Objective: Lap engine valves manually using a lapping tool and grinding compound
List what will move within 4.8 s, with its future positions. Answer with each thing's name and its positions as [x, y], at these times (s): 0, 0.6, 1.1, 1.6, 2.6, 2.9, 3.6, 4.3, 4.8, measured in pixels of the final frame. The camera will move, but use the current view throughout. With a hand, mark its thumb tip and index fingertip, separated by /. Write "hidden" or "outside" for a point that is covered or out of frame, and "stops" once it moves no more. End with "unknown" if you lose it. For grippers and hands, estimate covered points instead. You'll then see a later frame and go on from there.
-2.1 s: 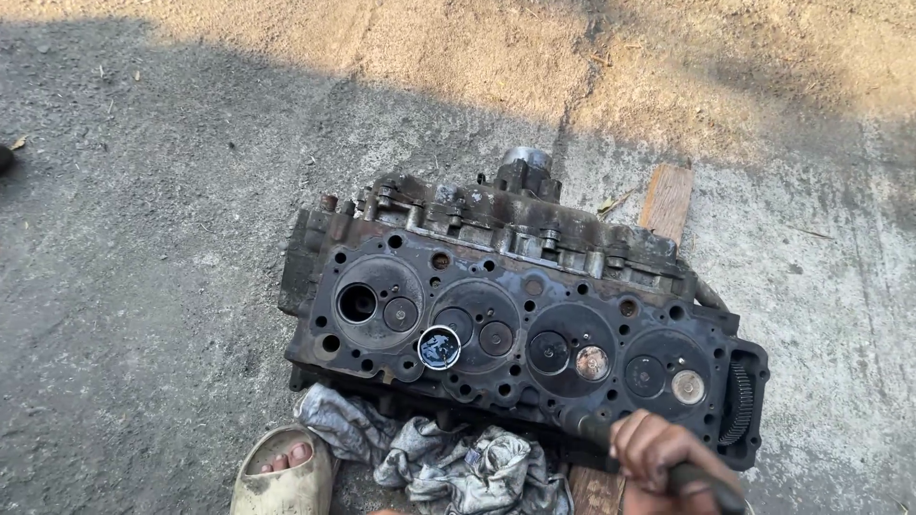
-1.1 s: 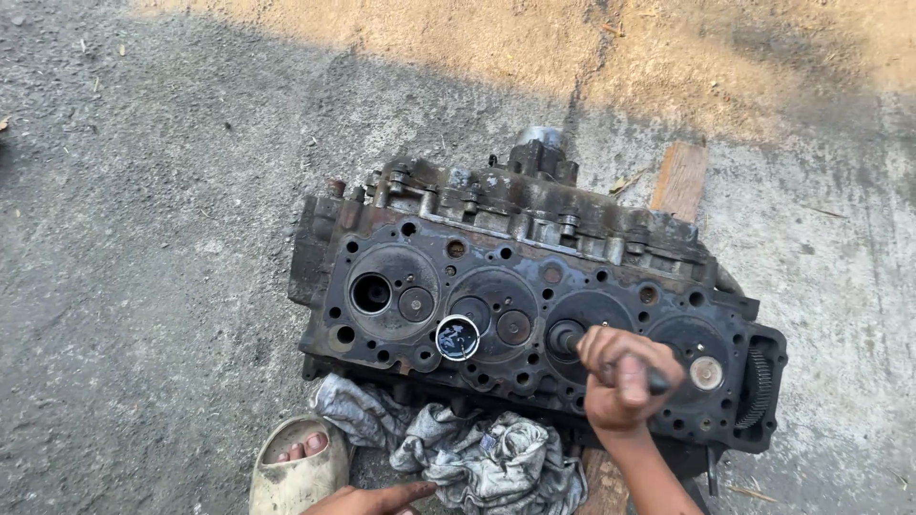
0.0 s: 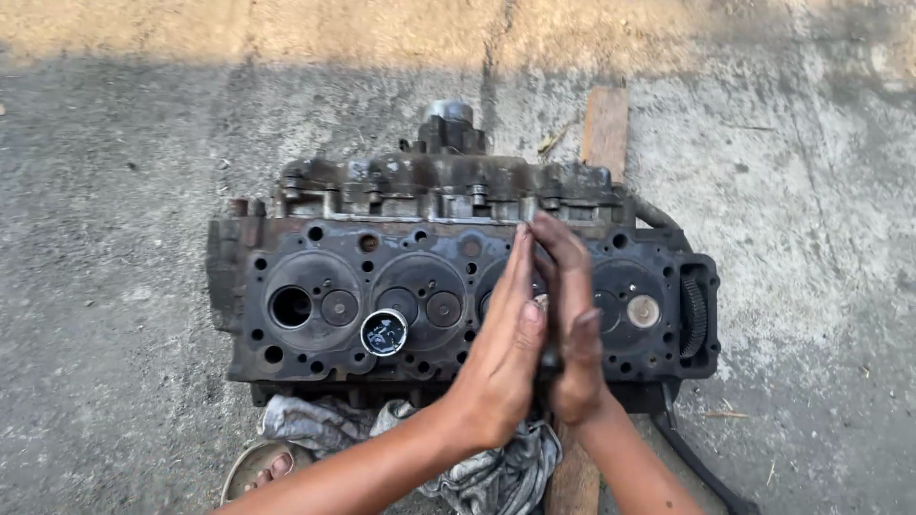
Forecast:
valve lapping stick with suction cup: [544, 343] [542, 337] [540, 331] [548, 332] [537, 338] [530, 334] [550, 353] [546, 335] [531, 361]
left hand: [532, 304]/[528, 227] [494, 275]/[511, 253] [533, 277]/[535, 199] [541, 262]/[536, 195] [494, 344]/[529, 320] [494, 341]/[524, 322] [494, 331]/[533, 316] [564, 347]/[564, 271] [524, 274]/[525, 213]
right hand: [587, 313]/[532, 221] [484, 257]/[485, 236] [572, 297]/[537, 225] [567, 283]/[573, 211] [556, 365]/[541, 332] [548, 358]/[534, 322] [534, 375]/[536, 358] [614, 274]/[603, 209] [551, 386]/[539, 302]

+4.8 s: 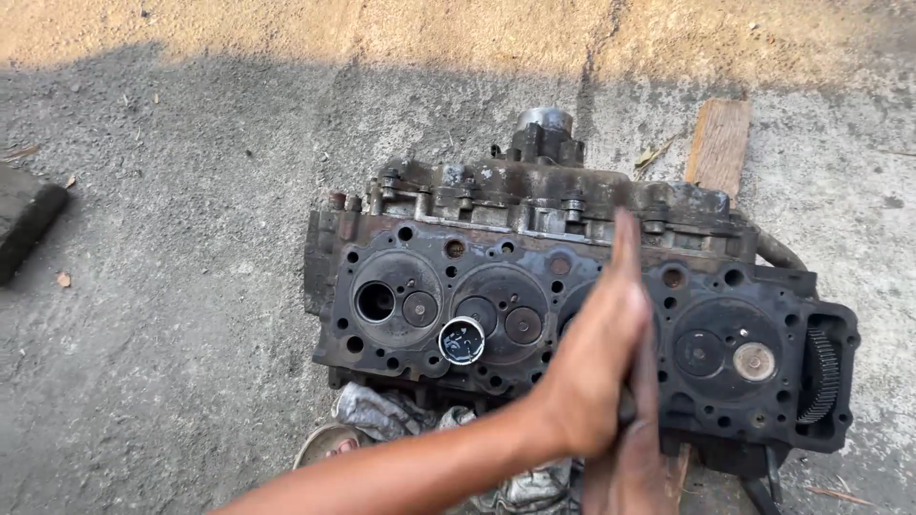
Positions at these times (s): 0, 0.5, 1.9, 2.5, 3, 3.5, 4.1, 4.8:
valve lapping stick with suction cup: [621, 386] [626, 372] [627, 358] [617, 360] [628, 362] [632, 368] [631, 360] [623, 365]
left hand: [627, 293]/[627, 220] [621, 282]/[604, 211] [649, 387]/[636, 292] [620, 335]/[620, 252] [661, 442]/[663, 339] [614, 431]/[616, 343] [559, 392]/[577, 339] [562, 372]/[574, 326]
right hand: [646, 421]/[632, 319] [647, 388]/[650, 310] [702, 340]/[665, 244] [657, 369]/[640, 277] [732, 302]/[704, 225] [771, 324]/[697, 225] [640, 401]/[629, 350] [606, 405]/[623, 354]

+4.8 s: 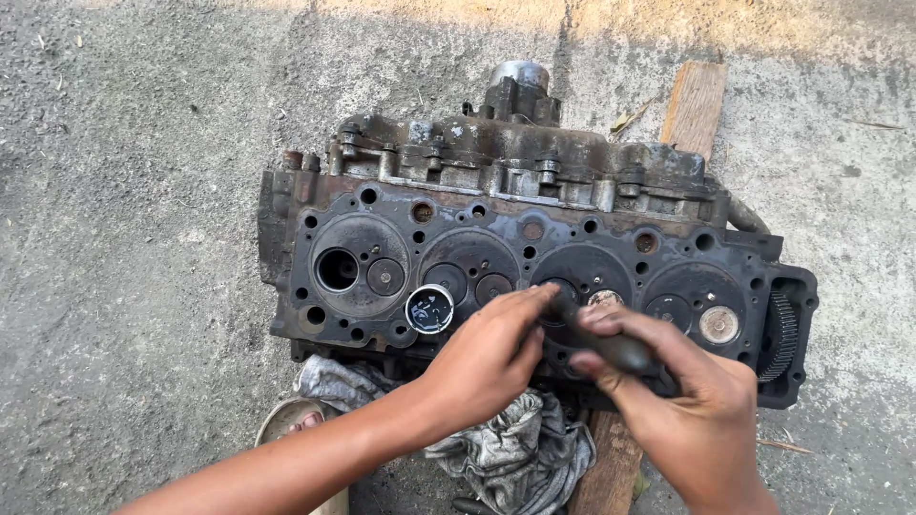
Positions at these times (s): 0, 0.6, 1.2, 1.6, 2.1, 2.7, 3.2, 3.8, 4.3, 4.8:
valve lapping stick with suction cup: [595, 330] [598, 335] [618, 333] [616, 332] [613, 329] [600, 327] [588, 324] [635, 338] [608, 330] [647, 303]
left hand: [534, 338]/[547, 292] [621, 296]/[608, 193] [689, 313]/[660, 199] [639, 253]/[622, 156] [654, 311]/[636, 206] [638, 333]/[613, 224] [588, 234]/[578, 145] [697, 421]/[663, 280] [617, 232]/[595, 144] [649, 262]/[633, 175]
right hand: [578, 371]/[597, 320] [652, 402]/[662, 326] [673, 291]/[655, 204] [687, 253]/[677, 175] [660, 333]/[643, 247] [659, 338]/[628, 259] [611, 408]/[597, 289] [781, 299]/[714, 201] [681, 418]/[613, 282] [685, 285]/[651, 199]

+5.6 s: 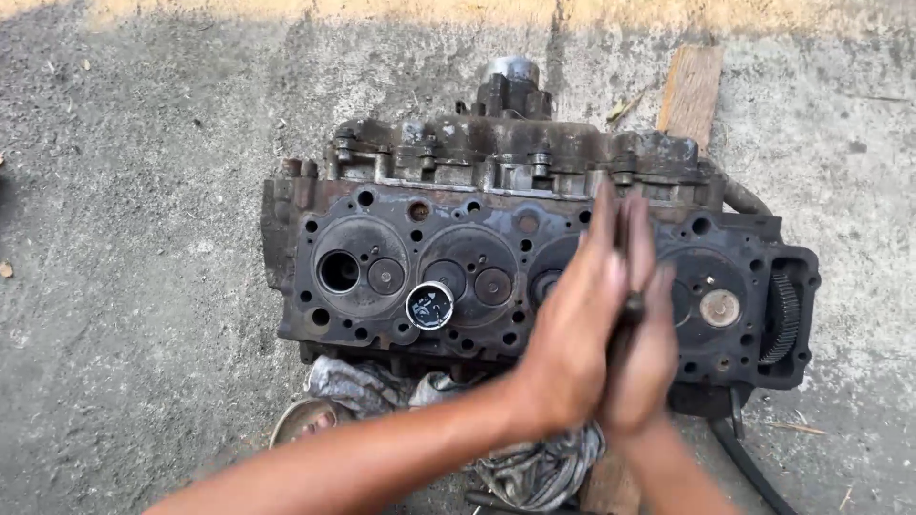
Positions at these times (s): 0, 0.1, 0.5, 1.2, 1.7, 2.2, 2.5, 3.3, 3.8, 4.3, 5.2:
valve lapping stick with suction cup: [604, 300] [621, 304] [605, 312] [607, 316] [581, 323] [585, 322] [578, 296] [567, 294] [588, 303] [612, 315] [613, 334]
left hand: [616, 268]/[605, 184] [642, 328]/[630, 237] [614, 308]/[620, 224] [620, 341]/[604, 255] [583, 258]/[588, 186] [612, 370]/[633, 315] [606, 335]/[620, 279] [595, 323]/[604, 293] [617, 307]/[620, 209] [644, 349]/[627, 235] [644, 273]/[645, 180]
right hand: [648, 293]/[618, 210] [693, 218]/[653, 161] [659, 235]/[619, 180] [694, 217]/[658, 158] [687, 230]/[667, 155] [774, 249]/[712, 174] [826, 359]/[759, 291] [765, 372]/[715, 329] [693, 290]/[647, 211] [696, 208]/[699, 130] [710, 266]/[673, 186]

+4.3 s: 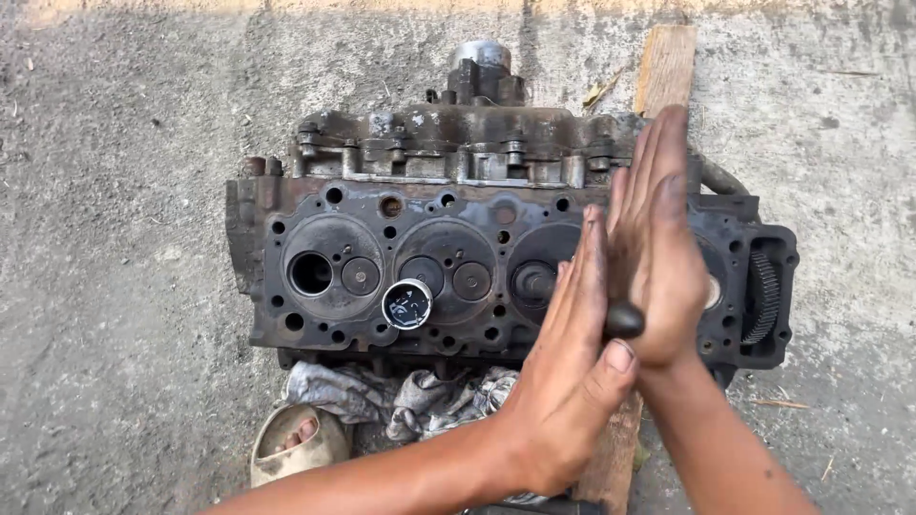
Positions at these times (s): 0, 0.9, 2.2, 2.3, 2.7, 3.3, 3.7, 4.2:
valve lapping stick with suction cup: [587, 306] [587, 327] [545, 309] [572, 317] [585, 317] [602, 323] [584, 331] [574, 317]
dirty grey rag: [465, 405] [465, 405] [465, 405] [465, 405] [465, 405] [517, 439] [524, 441] [535, 445]
left hand: [617, 347]/[600, 221] [616, 264]/[618, 162] [523, 217]/[537, 128] [608, 377]/[578, 264] [609, 394]/[602, 284] [506, 445]/[505, 393] [504, 440]/[495, 378] [554, 462]/[548, 424]
right hand: [671, 190]/[673, 106] [686, 255]/[648, 167] [558, 369]/[573, 251] [640, 242]/[612, 162] [678, 247]/[635, 169] [600, 371]/[596, 323] [561, 363]/[595, 319] [577, 455]/[565, 418]

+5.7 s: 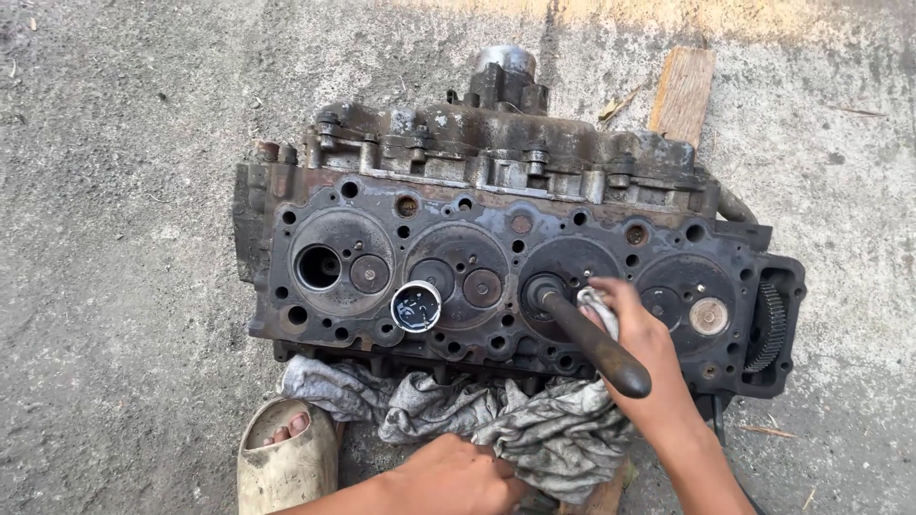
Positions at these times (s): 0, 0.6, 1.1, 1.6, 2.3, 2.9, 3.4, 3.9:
dirty grey rag: [558, 429] [553, 414] [549, 411] [555, 412] [553, 410] [555, 408] [553, 408] [545, 414]
left hand: [498, 502]/[494, 493] [471, 485]/[468, 485] [468, 484]/[461, 482] [477, 491]/[467, 489] [473, 488]/[460, 485] stops
right hand: [583, 320]/[595, 284] [567, 289]/[566, 278] [562, 280]/[566, 275] [562, 276]/[565, 279] [573, 278]/[577, 280] [579, 279]/[583, 279] [581, 291]/[579, 296] [580, 319]/[573, 293]

